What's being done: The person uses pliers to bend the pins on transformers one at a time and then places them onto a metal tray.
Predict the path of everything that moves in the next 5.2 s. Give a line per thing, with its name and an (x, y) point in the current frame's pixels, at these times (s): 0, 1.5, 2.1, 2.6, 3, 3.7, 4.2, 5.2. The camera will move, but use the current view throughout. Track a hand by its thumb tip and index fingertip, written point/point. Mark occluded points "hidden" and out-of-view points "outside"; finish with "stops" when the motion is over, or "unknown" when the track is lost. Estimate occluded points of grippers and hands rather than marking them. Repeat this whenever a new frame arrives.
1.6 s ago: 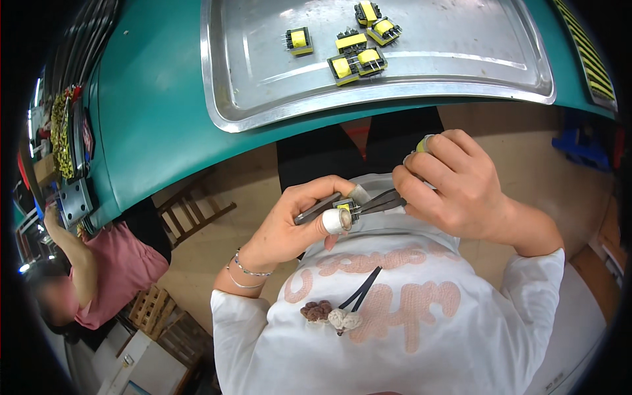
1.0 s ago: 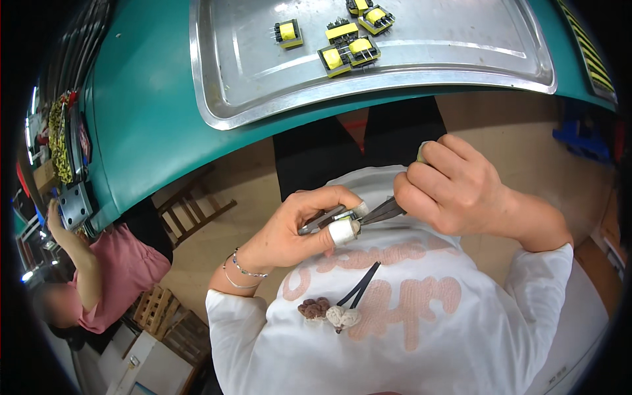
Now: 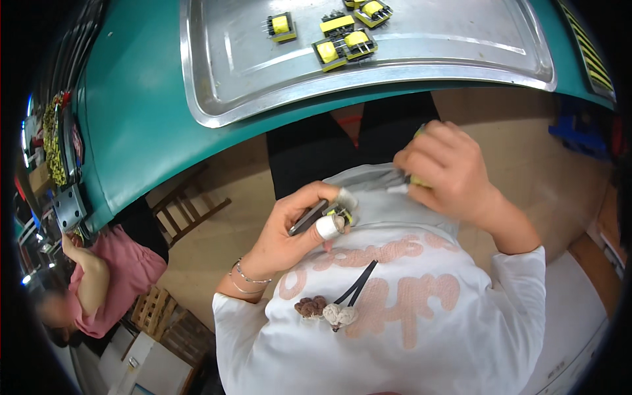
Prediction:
pliers with yellow handles: (403, 179) (432, 179) (439, 180) hidden hidden outside outside outside
dark square metal plate: (308, 217) (337, 192) (332, 203) hidden hidden hidden hidden hidden
yellow and black transformer: (340, 214) (350, 178) (346, 177) (365, 163) (385, 159) (299, 175) (309, 182) (324, 193)
left hand: (343, 224)/(352, 202) (405, 198)/(370, 155) (404, 199)/(365, 153) unknown
right hand: (413, 186)/(409, 170) (442, 188)/(438, 165) (451, 187)/(447, 163) unknown

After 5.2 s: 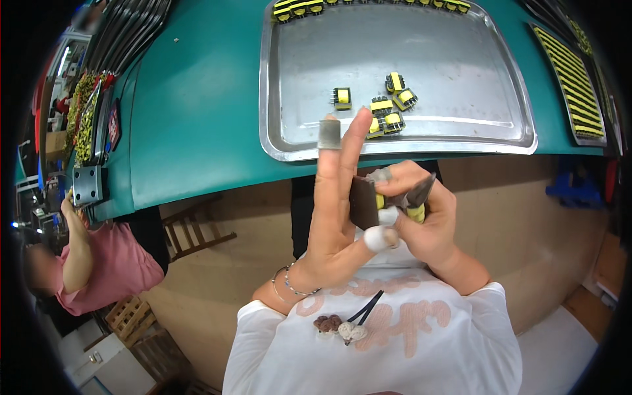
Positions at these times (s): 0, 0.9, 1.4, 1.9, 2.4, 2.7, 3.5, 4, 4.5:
pliers with yellow handles: (415, 204) (413, 247) (456, 77) hidden outside outside outside (530, 87) (486, 145)
dark square metal plate: (363, 202) (335, 209) (231, 74) (187, 18) (172, 50) (173, 59) outside (345, 28) (381, 129)
yellow and black transformer: (380, 201) (380, 200) (399, 164) (366, 6) outside outside outside stops
yellow and black transformer: (342, 98) (342, 98) (342, 98) (342, 98) hidden hidden (354, 125) (358, 146) (369, 173)
left hand: (400, 244)/(333, 123) (279, 241)/(372, 121) outside (201, 12)/outside (173, 58)/(173, 25) (168, 64)/(171, 34) outside (427, 12)/(403, 4) (454, 134)/(435, 101)
right hand: (382, 212)/(378, 188) (380, 236)/(360, 203) (417, 65)/outside unknown

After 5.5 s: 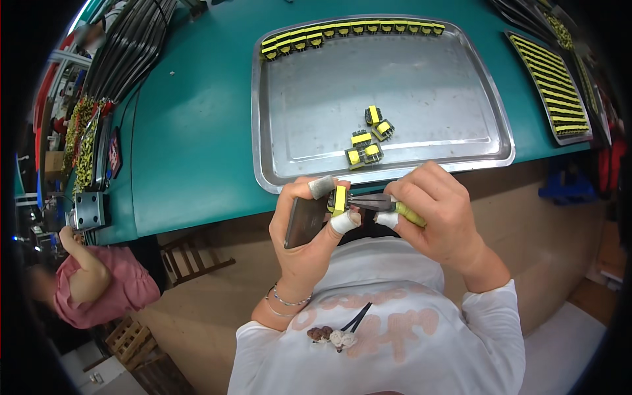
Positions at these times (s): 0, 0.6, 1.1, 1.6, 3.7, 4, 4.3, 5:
pliers with yellow handles: (394, 204) (391, 201) (397, 213) (400, 210) (344, 246) (329, 249) (328, 241) (328, 237)
dark square metal plate: (304, 220) (297, 217) (302, 228) (321, 232) (283, 238) (279, 236) stops
yellow and black transformer: (339, 199) (331, 196) (338, 210) (351, 209) (314, 232) (305, 235) stops
left hand: (356, 215)/(325, 189) (347, 212)/(317, 186) (355, 227)/(324, 197) (369, 225)/(339, 202) (227, 243)/(284, 175) (233, 241)/(281, 172) (233, 242)/(288, 175) (234, 246)/(280, 177)
right hand: (405, 213)/(397, 194) (396, 214)/(394, 192) (407, 221)/(402, 203) (413, 218)/(409, 203) (341, 243)/(314, 223) (329, 242)/(301, 224) (314, 242)/(297, 225) (318, 241)/(306, 227)

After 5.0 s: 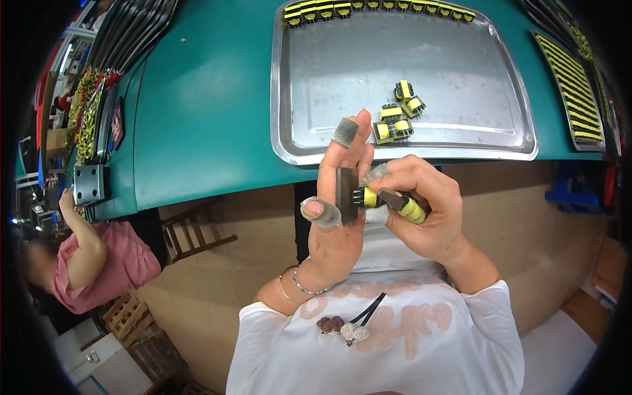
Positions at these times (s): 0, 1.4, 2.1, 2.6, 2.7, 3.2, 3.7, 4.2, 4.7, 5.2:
pliers with yellow handles: (404, 203) (409, 207) (418, 210) (449, 188) (454, 185) (434, 208) (550, 180) hidden hidden outside
dark square metal plate: (346, 196) (367, 193) (380, 187) (419, 196) (427, 199) (401, 236) outside outside outside outside
yellow and black transformer: (368, 197) (363, 193) (364, 201) (382, 198) (382, 197) (383, 188) (383, 178) (403, 125) (400, 18) (356, 8)
left hand: (287, 205)/(345, 115) (326, 197)/(370, 118) (366, 205)/(363, 111) (452, 238)/(392, 118) (461, 242)/(381, 120) (443, 246)/(366, 155) unknown
right hand: (385, 210)/(380, 188) (396, 209)/(387, 187) (406, 203)/(396, 185) (416, 207)/(418, 182) (421, 206)/(421, 180) (411, 231)/(398, 199) (495, 182)/(527, 71) unknown

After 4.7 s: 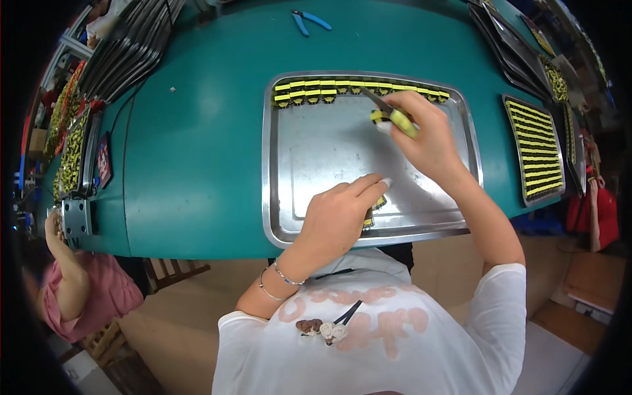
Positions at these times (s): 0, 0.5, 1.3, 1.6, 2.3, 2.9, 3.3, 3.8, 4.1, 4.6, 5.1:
pliers with yellow handles: (392, 114) (297, 96) (370, 173) (407, 193) (448, 187) (444, 204) (442, 203) (433, 203) (434, 201) (439, 197) (447, 192)
dark square metal plate: (327, 264) (307, 209) (280, 190) (329, 191) (405, 192) (410, 202) (400, 202) (391, 208) (395, 202) (403, 200) (399, 199)
yellow and black transformer: (379, 118) (342, 100) (345, 94) stops
yellow and black transformer: hidden hidden (325, 178) (334, 182) (349, 193) (355, 204) (345, 192) (339, 194) (342, 192) (341, 190) (345, 188)
left hand: (360, 205)/(381, 187) (299, 208)/(309, 188) (302, 189)/(310, 162) (357, 191)/(361, 163) (428, 190)/(424, 170) (433, 202)/(427, 186) (426, 202)/(416, 181) (420, 206)/(407, 184) (423, 203)/(411, 181) (429, 200)/(414, 178) (419, 190)/(412, 172)
right hand: (394, 124)/(387, 104) (305, 104)/(299, 90) (366, 185)/(361, 165) (407, 206)/(404, 187) (450, 198)/(448, 182) (446, 208)/(448, 195) (442, 210)/(443, 197) (436, 209)/(436, 196) (435, 207)/(437, 195) (439, 205)/(441, 192) (437, 202)/(435, 190)

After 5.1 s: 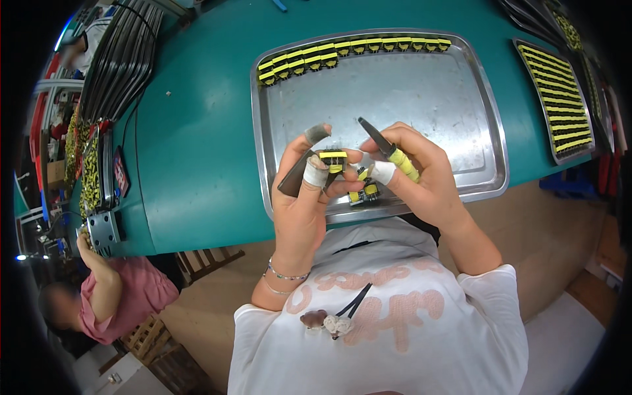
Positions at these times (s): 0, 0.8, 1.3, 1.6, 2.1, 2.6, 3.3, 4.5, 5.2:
pliers with yellow handles: (392, 153) (349, 167) (330, 179) (337, 176) (342, 178) (349, 186) (337, 208) (284, 76) (333, 172)
dark square metal plate: (296, 175) (276, 167) (283, 171) (292, 171) (295, 178) (294, 195) (320, 167) (275, 208) (250, 184)
yellow and black transformer: (333, 161) (301, 164) (295, 176) (297, 177) (304, 180) (309, 189) (312, 199) (273, 87) (282, 79)
yellow and black transformer: (355, 197) hidden hidden hidden hidden hidden hidden (343, 192) (330, 168)
left hand: (317, 159)/(324, 134) (215, 167)/(270, 111) (221, 180)/(279, 109) (239, 178)/(289, 112) (247, 196)/(293, 116) (284, 246)/(283, 121) (299, 166)/(332, 145) (283, 216)/(275, 193) (272, 180)/(283, 153)
right hand: (376, 170)/(373, 153) (328, 179)/(317, 150) (328, 186)/(306, 159) (331, 183)/(315, 161) (330, 184)/(322, 169) (343, 193)/(325, 179) (341, 196)/(319, 188) (293, 79)/(284, 67) (345, 185)/(329, 166)

